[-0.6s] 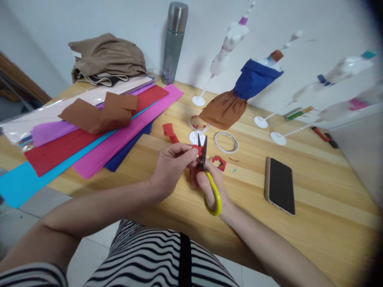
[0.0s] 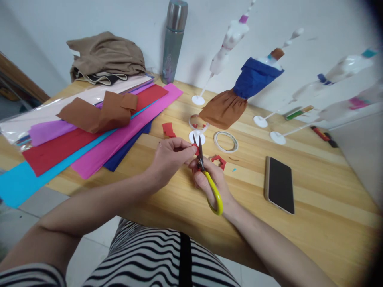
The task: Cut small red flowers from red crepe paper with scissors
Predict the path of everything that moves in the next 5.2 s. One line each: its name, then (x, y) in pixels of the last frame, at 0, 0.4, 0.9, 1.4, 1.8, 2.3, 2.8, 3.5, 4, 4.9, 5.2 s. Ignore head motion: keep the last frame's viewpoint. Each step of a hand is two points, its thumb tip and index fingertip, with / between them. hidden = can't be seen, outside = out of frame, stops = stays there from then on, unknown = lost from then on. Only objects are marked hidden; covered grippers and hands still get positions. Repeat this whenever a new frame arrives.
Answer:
left hand: (198, 148)/(193, 156) (198, 148)/(190, 158) (199, 148)/(189, 158) (198, 147)/(192, 156) (199, 147)/(193, 156) (200, 148)/(193, 155) (198, 146)/(194, 156) (196, 143)/(193, 147) (199, 150)/(192, 153) (202, 155)/(195, 158) (202, 155)/(195, 158)
right hand: (192, 171)/(190, 171) (201, 173)/(193, 171) (196, 173)/(192, 171) (192, 171)/(190, 171) (197, 170)/(193, 171) (199, 169)/(192, 171) (200, 169)/(193, 171) (195, 170)/(191, 171) (197, 172)/(191, 170) stops

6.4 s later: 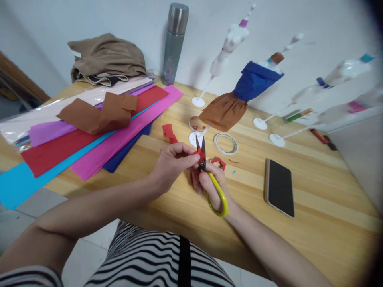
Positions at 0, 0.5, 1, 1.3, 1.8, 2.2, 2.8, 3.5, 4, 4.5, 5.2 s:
scissors with yellow and red handles: (205, 171) (205, 170) (219, 167) (228, 165) (231, 162) (231, 162) (227, 163) (185, 184) (189, 188) stops
small red crepe paper flower: (200, 156) (201, 156) (202, 156) (205, 162) (205, 164) (206, 162) (201, 159) (200, 156) (202, 159) stops
left hand: (202, 157)/(195, 159) (202, 158)/(195, 160) (204, 158)/(195, 159) (205, 165)/(198, 167) (206, 166)/(198, 165) (204, 161)/(199, 161) (202, 163)/(196, 164) (202, 162)/(194, 161) (204, 164)/(196, 163) (202, 164)/(198, 165) (200, 161)/(199, 162)

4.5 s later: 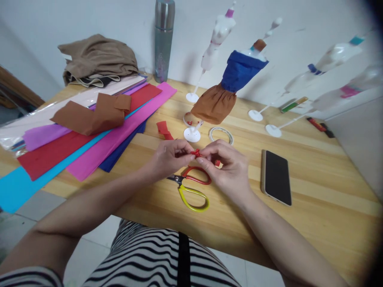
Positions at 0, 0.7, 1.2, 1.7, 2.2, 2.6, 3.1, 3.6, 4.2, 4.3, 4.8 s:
small red crepe paper flower: (196, 153) (196, 151) (197, 153) (197, 154) (197, 156) (198, 157) (190, 160) (189, 155) (191, 155) stops
left hand: (195, 158)/(192, 159) (193, 155)/(193, 156) (194, 157)/(193, 159) (201, 163)/(196, 160) (199, 163)/(194, 161) (198, 159)/(195, 160) (196, 154)/(194, 163) (182, 130)/(191, 152) (192, 151)/(192, 153) (199, 156)/(190, 158) (195, 157)/(188, 157)
right hand: (196, 155)/(199, 161) (198, 156)/(200, 161) (200, 155)/(201, 163) (196, 158)/(204, 161) (192, 161)/(197, 151) (196, 156)/(204, 157) (193, 158)/(191, 161) (194, 148)/(193, 154) (189, 156)/(195, 157) (191, 156)/(195, 157) (194, 154)/(196, 158)

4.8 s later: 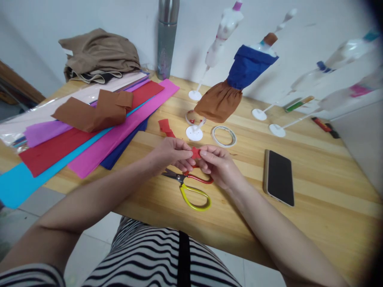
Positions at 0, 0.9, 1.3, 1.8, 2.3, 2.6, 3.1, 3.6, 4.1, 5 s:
left hand: (198, 155)/(190, 155) (188, 150)/(190, 158) (189, 152)/(192, 159) (190, 153)/(192, 160) (198, 156)/(197, 159) (200, 158)/(196, 158) (196, 155)/(196, 149) (199, 159)/(196, 153) (194, 153)/(190, 151) (193, 155)/(193, 152)

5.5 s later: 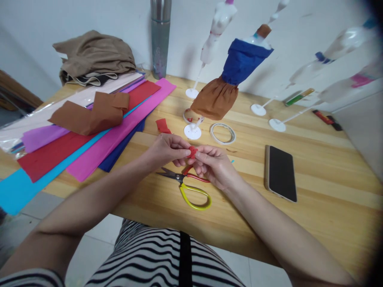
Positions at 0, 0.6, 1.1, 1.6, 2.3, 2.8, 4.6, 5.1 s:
scissors with yellow and red handles: (184, 180) (184, 180) (184, 180) (184, 180) (184, 180) (184, 180) hidden (206, 160)
small red crepe paper flower: hidden (183, 149) (170, 155) hidden hidden hidden hidden hidden
left hand: (193, 155)/(191, 151) (184, 150)/(181, 149) (166, 151)/(164, 158) (192, 154)/(192, 150) (190, 153)/(187, 157) (189, 141)/(187, 152) (193, 148)/(187, 152) (192, 150)/(187, 154)

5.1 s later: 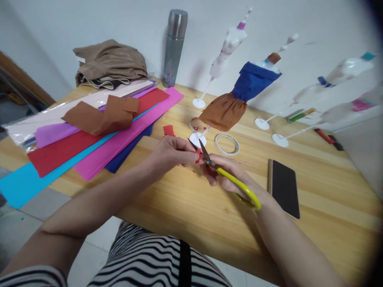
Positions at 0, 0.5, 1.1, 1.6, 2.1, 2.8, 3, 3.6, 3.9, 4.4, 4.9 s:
scissors with yellow and red handles: (215, 168) (214, 169) (213, 170) (212, 168) (227, 159) (222, 168) (225, 165) (234, 157) (228, 159) (207, 170) (206, 171)
small red crepe paper flower: (199, 156) (199, 158) (199, 159) (198, 158) (200, 161) (199, 168) (201, 167) (207, 162) (202, 157) (200, 150) (200, 153)
left hand: (201, 158)/(196, 161) (199, 159)/(195, 162) (201, 161)/(195, 163) (200, 159)/(195, 162) (201, 165)/(198, 166) (198, 170)/(191, 177) (200, 170)/(196, 175) (212, 167)/(204, 169) (205, 158)/(197, 161) (201, 150)/(191, 159) (199, 153)/(194, 159)
right hand: (218, 179)/(197, 167) (214, 180)/(195, 167) (214, 183)/(196, 170) (212, 182)/(196, 169) (211, 166)/(210, 157) (196, 173)/(209, 167) (199, 169)/(208, 160) (208, 161)/(216, 153) (214, 162)/(210, 155) (205, 175)/(191, 168) (200, 175)/(186, 164)

